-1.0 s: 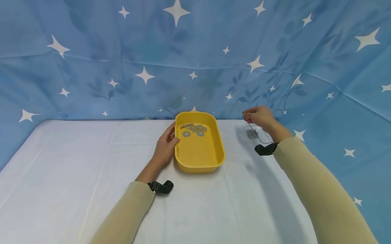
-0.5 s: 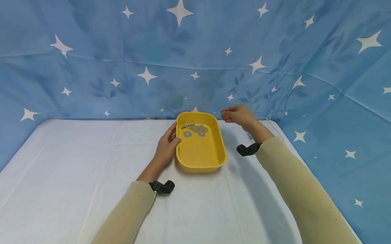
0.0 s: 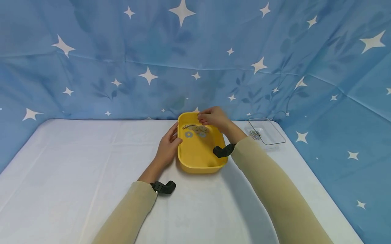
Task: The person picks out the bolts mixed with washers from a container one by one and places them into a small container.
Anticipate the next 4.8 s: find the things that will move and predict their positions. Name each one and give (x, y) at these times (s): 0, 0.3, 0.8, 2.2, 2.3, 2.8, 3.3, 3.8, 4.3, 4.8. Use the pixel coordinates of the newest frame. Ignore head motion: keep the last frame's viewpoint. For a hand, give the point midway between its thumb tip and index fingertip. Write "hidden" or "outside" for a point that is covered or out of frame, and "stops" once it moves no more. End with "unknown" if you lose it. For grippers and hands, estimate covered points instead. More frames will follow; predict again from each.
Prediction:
silver metal bolt: (188, 126) (188, 126) (188, 126) (183, 128) (184, 127) (184, 127) (193, 124) (212, 118) (232, 118) (254, 122)
right hand: (201, 116) (190, 117) (190, 123) (184, 127) (184, 127) (185, 128) (193, 124) (209, 120) (229, 119) (252, 123)

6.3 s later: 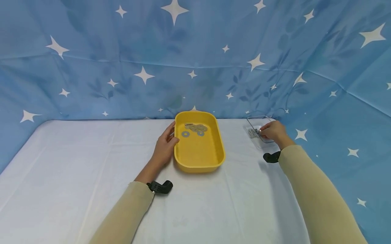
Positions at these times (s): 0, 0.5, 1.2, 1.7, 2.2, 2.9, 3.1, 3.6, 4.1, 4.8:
silver metal bolt: (189, 124) (189, 124) (189, 124) (189, 124) (189, 124) (189, 124) (189, 124) (185, 124) (181, 126) (180, 127)
right hand: (264, 133) (265, 133) (264, 124) (241, 112) (219, 111) (194, 120) (193, 121) (191, 119) (183, 123) (180, 127)

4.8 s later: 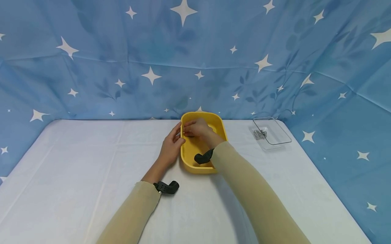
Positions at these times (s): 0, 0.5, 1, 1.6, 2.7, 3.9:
silver metal bolt: (186, 127) (189, 125) (208, 117) (243, 118) (270, 127) (267, 131)
right hand: (186, 127) (189, 127) (207, 118) (241, 117) (271, 126) (269, 133)

